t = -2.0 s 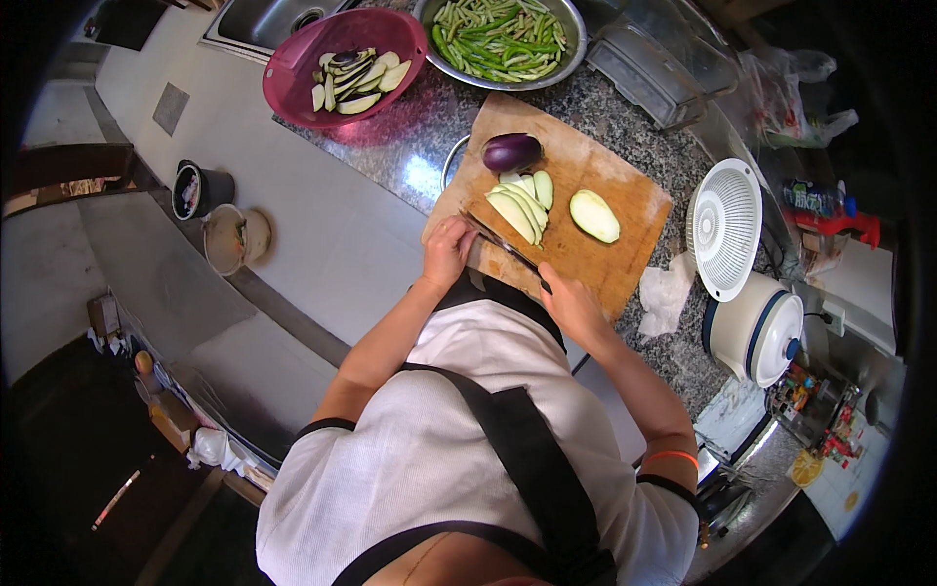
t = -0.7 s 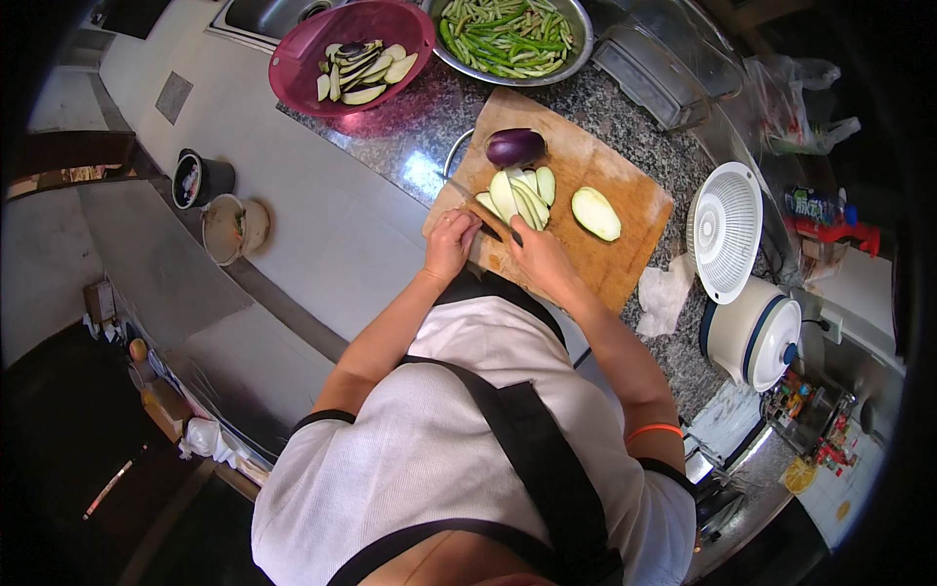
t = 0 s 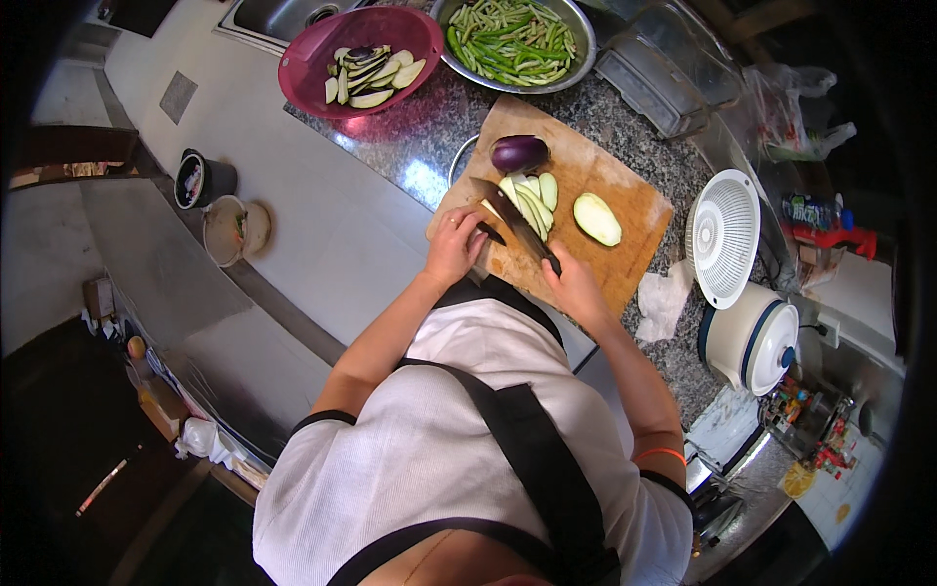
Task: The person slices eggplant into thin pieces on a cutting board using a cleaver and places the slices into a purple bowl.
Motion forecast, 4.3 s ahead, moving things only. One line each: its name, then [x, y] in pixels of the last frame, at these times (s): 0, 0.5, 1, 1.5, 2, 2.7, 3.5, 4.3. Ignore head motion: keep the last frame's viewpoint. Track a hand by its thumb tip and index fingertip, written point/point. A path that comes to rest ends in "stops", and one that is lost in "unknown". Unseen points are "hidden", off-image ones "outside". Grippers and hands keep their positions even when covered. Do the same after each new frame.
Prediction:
cleaver with black handle: [515, 221] [508, 225] [509, 243] [497, 249] [489, 242] [491, 211] [527, 269] [591, 277]
narrow eggplant end piece: [489, 231] [474, 227] [476, 221] [471, 228] [467, 231] [477, 220] [509, 229] hidden
bunch of eggplant slices: [530, 202] [530, 202] [530, 202] [530, 202] [530, 202] [530, 202] [530, 202] [514, 218]
left hand: [482, 232]/[483, 221] [474, 233]/[470, 224] [471, 228]/[472, 222] [467, 231]/[465, 226] [464, 233]/[461, 230] [472, 230]/[470, 227] [520, 240]/[515, 228] [473, 217]/[546, 183]
right hand: [545, 263]/[549, 254] [536, 266]/[542, 254] [535, 282]/[541, 271] [529, 308]/[536, 295] [516, 303]/[522, 289] [513, 265]/[522, 249] [562, 300]/[553, 281] [588, 332]/[596, 326]

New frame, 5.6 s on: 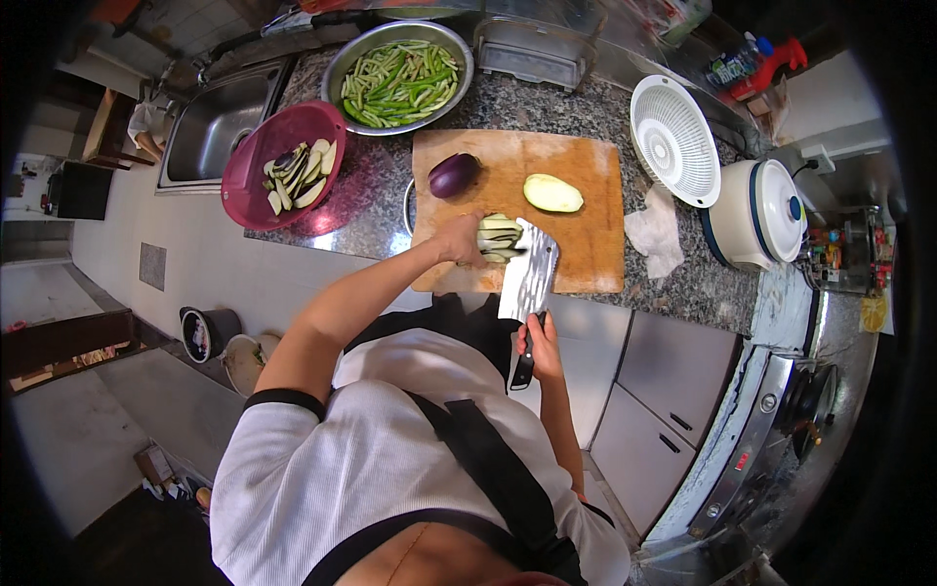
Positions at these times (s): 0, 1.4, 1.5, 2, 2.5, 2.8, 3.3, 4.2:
cleaver with black handle: [529, 278] [570, 270] [578, 268] [585, 260] [589, 258] [583, 246] [500, 227] [461, 233]
eggplant half: [552, 193] [552, 193] [552, 193] [552, 193] [552, 205] [490, 219] [455, 237] [463, 244]
bunch of eggplant slices: [499, 237] [300, 171] stops
left hand: [483, 266]/[483, 224] [500, 240]/[497, 238] [486, 223]/[482, 224] [348, 164]/[342, 147] [543, 213]/[547, 188] [472, 229]/[486, 208] [458, 263]/[458, 241] [463, 253]/[457, 243]
right hand: [530, 315]/[528, 318] [574, 309]/[573, 313] [583, 304]/[580, 308] [589, 296]/[588, 300] [588, 299]/[591, 299] [593, 289]/[595, 284] [547, 261]/[541, 243] [516, 256]/[509, 239]

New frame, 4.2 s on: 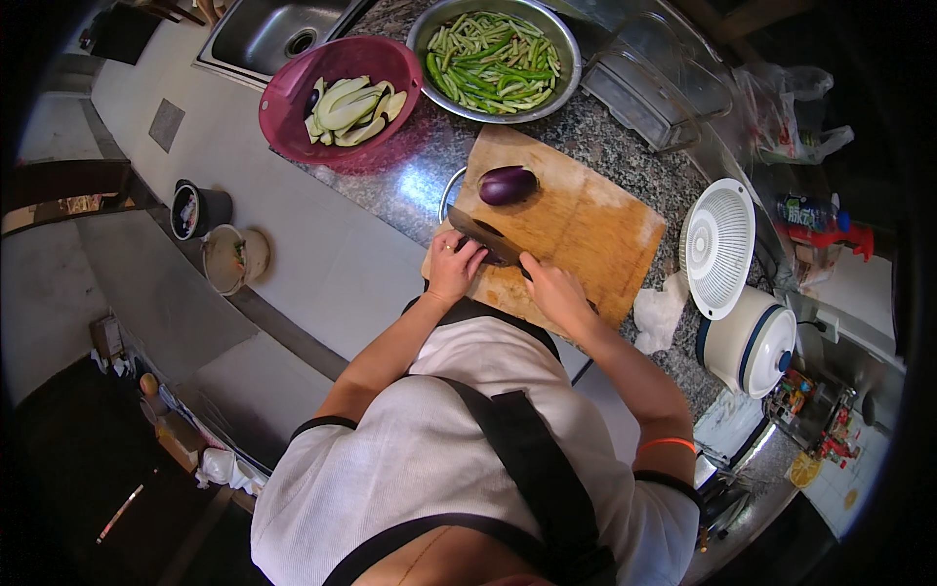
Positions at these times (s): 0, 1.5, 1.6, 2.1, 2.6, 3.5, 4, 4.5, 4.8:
cleaver with black handle: [488, 237] [492, 241] [489, 239] [508, 255] [499, 232] [496, 254] [481, 237] [508, 259] [494, 253]
right hand: [528, 282]/[529, 263] [536, 277]/[535, 260] [531, 270]/[531, 254] [553, 298]/[555, 282] [533, 271]/[536, 255] [541, 289]/[543, 273] [525, 276]/[526, 257] [552, 305]/[558, 290] [538, 292]/[538, 275]

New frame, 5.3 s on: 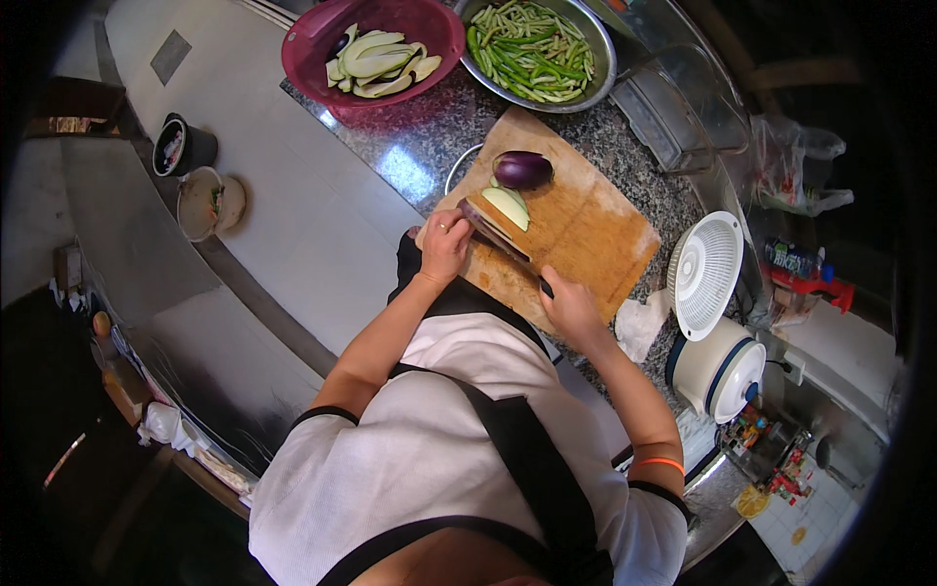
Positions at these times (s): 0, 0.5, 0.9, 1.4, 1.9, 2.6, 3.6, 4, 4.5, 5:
cleaver with black handle: [502, 242] [487, 225] [505, 245] [502, 245] [496, 230] [489, 224] [494, 242] [480, 234] [497, 245] [492, 225]
right hand: [543, 293]/[547, 278] [520, 264]/[524, 251] [547, 298]/[552, 284] [544, 308]/[550, 293] [528, 274]/[535, 262] [520, 267]/[523, 252] [530, 286]/[534, 274] [513, 271]/[518, 261] [530, 286]/[538, 283] [520, 267]/[525, 258]

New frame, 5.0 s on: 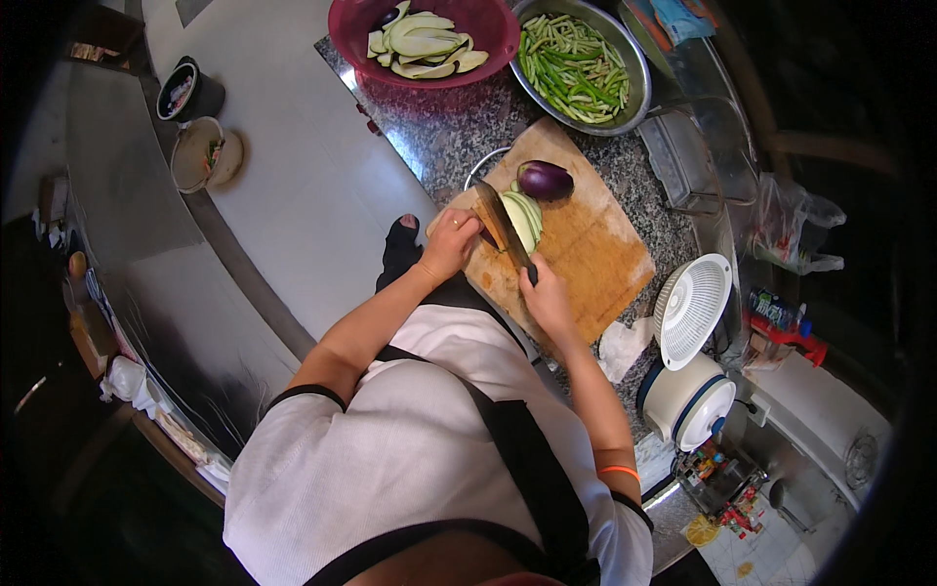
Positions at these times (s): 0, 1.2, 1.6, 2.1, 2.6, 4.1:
cleaver with black handle: [502, 227] [496, 230] [494, 233] [496, 216] [502, 239] [572, 289]
bunch of eggplant slices: [523, 218] [523, 218] [523, 218] [523, 218] [523, 218] [494, 229]
left hand: [474, 234]/[477, 227] [469, 233]/[475, 226] [470, 233]/[475, 227] [475, 229]/[475, 226] [473, 189]/[476, 175] [471, 220]/[500, 207]
right hand: [523, 273]/[528, 264] [521, 270]/[526, 263] [520, 273]/[522, 262] [507, 258]/[517, 249] [522, 292]/[537, 277] [542, 324]/[551, 326]

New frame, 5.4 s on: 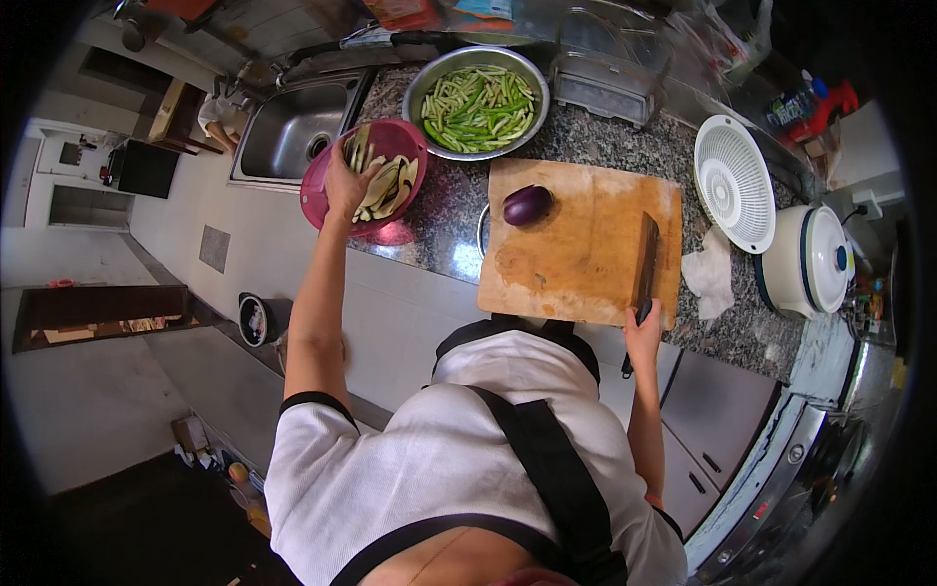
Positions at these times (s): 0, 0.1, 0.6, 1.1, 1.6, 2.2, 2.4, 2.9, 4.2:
cleaver with black handle: [646, 268] [643, 270] [639, 267] [641, 267] [633, 264] [612, 253] [577, 257] [584, 264] [532, 238]
rounded purple eggplant piece: [527, 205] [527, 205] [527, 205] [527, 205] [529, 206] [535, 251] stops
bunch of eggplant slices: [359, 152] [386, 178] [372, 181] stops
left hand: [377, 161]/[349, 141] [396, 171]/[377, 149] [536, 281]/[538, 275] [375, 198]/[368, 186] [529, 227]/[514, 187] [532, 262]/[519, 242] stops
right hand: [629, 309]/[645, 298] [627, 308]/[642, 299] [627, 308]/[641, 300] [629, 308]/[644, 297] [623, 307]/[640, 293] [631, 310]/[641, 289] [614, 296]/[629, 291] [623, 288]/[633, 287] [576, 266]/[581, 262]

